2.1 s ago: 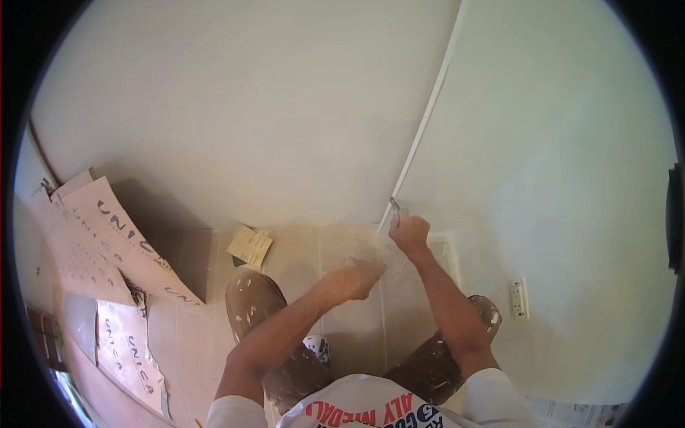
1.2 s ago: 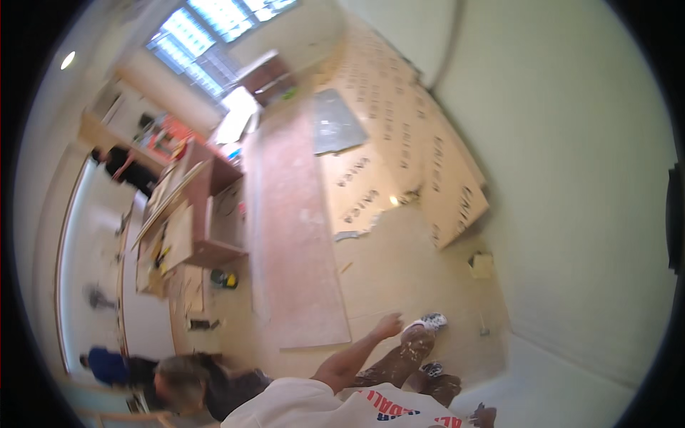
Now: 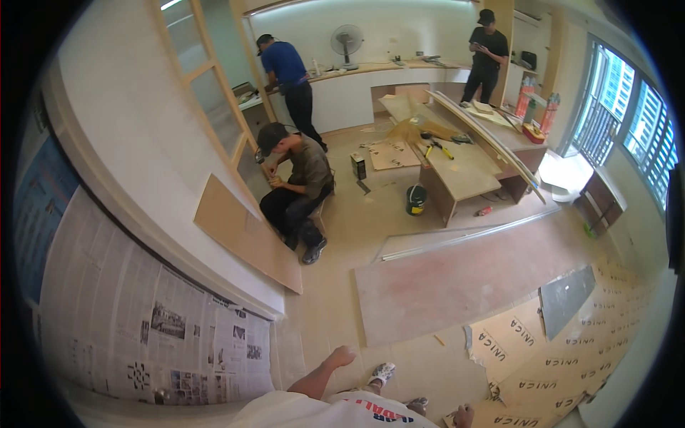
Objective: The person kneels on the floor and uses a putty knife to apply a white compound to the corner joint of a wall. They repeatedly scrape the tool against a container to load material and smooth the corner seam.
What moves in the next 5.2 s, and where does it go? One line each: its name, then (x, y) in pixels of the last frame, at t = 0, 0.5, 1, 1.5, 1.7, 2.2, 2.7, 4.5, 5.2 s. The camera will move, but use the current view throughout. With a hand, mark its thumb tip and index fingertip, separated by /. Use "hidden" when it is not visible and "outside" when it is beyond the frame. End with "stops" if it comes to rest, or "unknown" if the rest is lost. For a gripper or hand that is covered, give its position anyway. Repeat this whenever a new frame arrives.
folded dark sandpaper strip: (467, 408) hidden hidden hidden (461, 349) hidden hidden hidden outside
left hand: (353, 355)/(351, 355) (390, 359)/(383, 361) (506, 402)/(504, 400) (289, 398)/(288, 400) (305, 419)/(306, 416) outside/(249, 411) (263, 423)/(258, 424) outside (381, 423)/(386, 415)
right hand: (463, 401)/(458, 408) (506, 422)/(501, 425) (497, 417)/(491, 421) (471, 390)/(467, 397) (455, 359)/(453, 362) (361, 356)/(366, 360) (303, 359)/(307, 356) (303, 407)/(304, 403) outside

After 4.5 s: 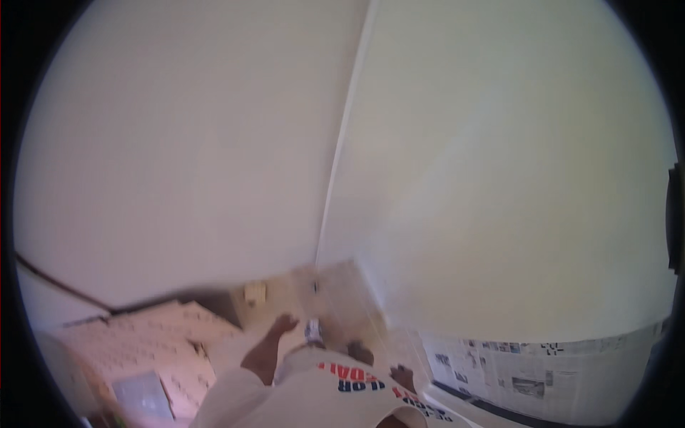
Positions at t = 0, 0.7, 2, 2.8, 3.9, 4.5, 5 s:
folded dark sandpaper strip: hidden (406, 316) (353, 309) (325, 256) (324, 236) (325, 233) (326, 246)
left hand: (300, 323)/(292, 319) (312, 380)/(310, 384) (354, 370)/(353, 364) (321, 297)/(318, 294) (297, 288)/(291, 281) (278, 293)/(271, 288) (285, 290)/(278, 284)
right hand: (390, 369)/(391, 372) (398, 320)/(401, 323) (350, 312)/(351, 304) (325, 258)/(330, 257) (327, 239)/(333, 240) (328, 238)/(334, 240) (329, 246)/(336, 246)

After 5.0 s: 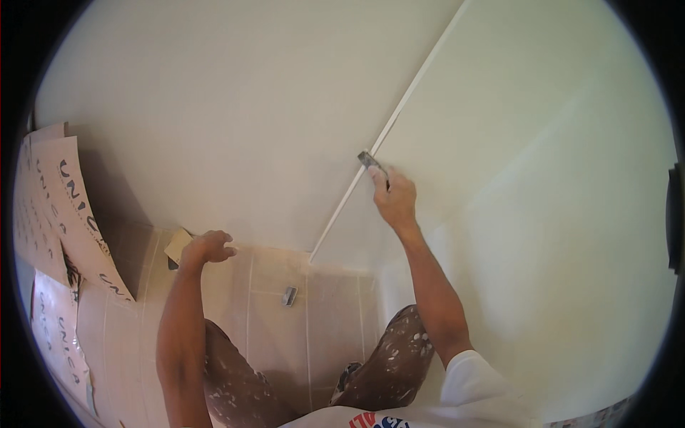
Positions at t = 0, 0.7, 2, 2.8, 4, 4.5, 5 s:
folded dark sandpaper strip: (371, 164) (379, 156) (387, 151) (388, 131) (386, 139) (378, 158) (380, 140)
right hand: (380, 161)/(390, 175) (383, 160)/(387, 176) (386, 150)/(389, 165) (386, 138)/(389, 154) (386, 146)/(389, 162) (378, 163)/(381, 173) (377, 147)/(381, 161)

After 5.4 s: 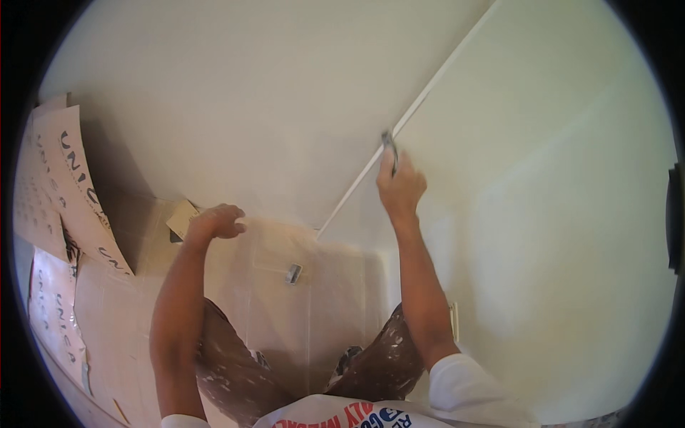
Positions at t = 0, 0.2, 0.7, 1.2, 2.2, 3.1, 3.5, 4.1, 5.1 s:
folded dark sandpaper strip: (390, 144) (393, 133) (382, 153) (378, 155) (327, 218) (351, 198) (364, 229) (380, 219) (382, 145)
yellow-backed sandpaper sheets: (182, 219) (182, 219) (182, 219) (182, 219) (182, 219) (182, 219) (182, 219) (210, 229) (207, 226)
left hand: (243, 230)/(240, 216) (242, 231)/(239, 216) (245, 231)/(242, 216) (230, 235)/(229, 217) (329, 223)/(322, 221) (282, 234)/(273, 221) (179, 231)/(167, 224) (191, 237)/(183, 227) (303, 284)/(309, 274)
right hand: (391, 149)/(394, 161) (392, 141)/(394, 151) (380, 161)/(386, 169) (380, 159)/(382, 178) (353, 216)/(357, 188) (351, 210)/(361, 216) (371, 236)/(379, 233) (379, 226)/(384, 226) (384, 157)/(386, 169)

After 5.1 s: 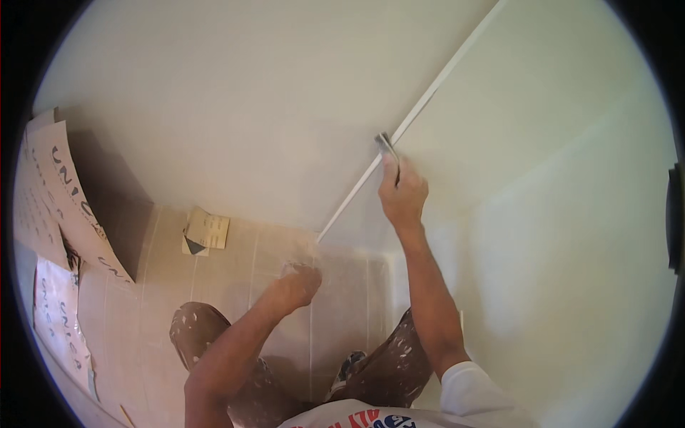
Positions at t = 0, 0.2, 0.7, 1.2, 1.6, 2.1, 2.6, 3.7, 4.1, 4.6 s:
folded dark sandpaper strip: (386, 147) (378, 157) (393, 157) (361, 188) (339, 238) (395, 234) (398, 227) (379, 178) (353, 189) (365, 183)
left hand: (304, 291)/(310, 281) (302, 293)/(307, 282) (306, 295)/(310, 286) (284, 290)/(290, 274) (366, 200)/(353, 161) (377, 211)/(349, 184) (368, 228)/(341, 205) (344, 278)/(343, 258) (325, 307)/(329, 296) (314, 307)/(315, 294)
right hand: (388, 160)/(390, 172) (380, 163)/(384, 172) (393, 167)/(396, 179) (361, 198)/(369, 203) (346, 243)/(349, 236) (403, 237)/(410, 243) (403, 232)/(412, 240) (376, 187)/(382, 190) (352, 195)/(359, 203) (364, 191)/(366, 204)

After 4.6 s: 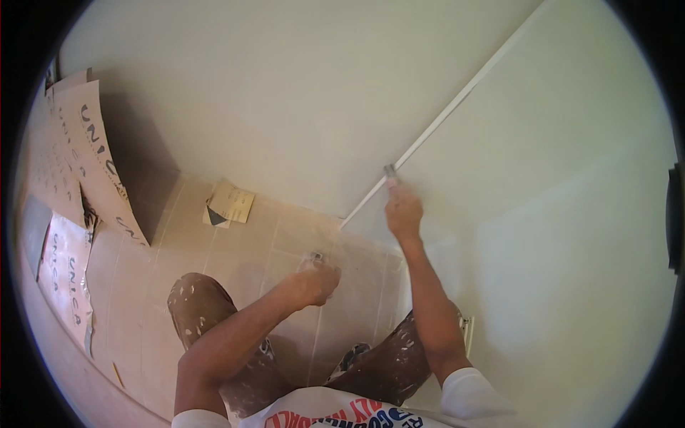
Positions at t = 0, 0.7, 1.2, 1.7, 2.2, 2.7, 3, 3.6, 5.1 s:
folded dark sandpaper strip: (392, 175) (375, 187) (377, 197) (381, 190) (377, 185) (372, 201) (368, 202) (359, 211) (444, 120)
left hand: (323, 295)/(327, 282) (317, 292)/(322, 273) (322, 293)/(328, 276) (320, 292)/(325, 272) (315, 283)/(319, 273) (317, 284)/(324, 270) (318, 286)/(322, 276) (319, 282)/(326, 266) (291, 215)/(291, 203)
right hand: (390, 183)/(390, 197) (380, 192)/(382, 202) (381, 197)/(388, 208) (383, 194)/(386, 209) (373, 194)/(378, 206) (366, 209)/(371, 217) (366, 211)/(369, 221) (356, 218)/(362, 229) (451, 131)/(452, 149)

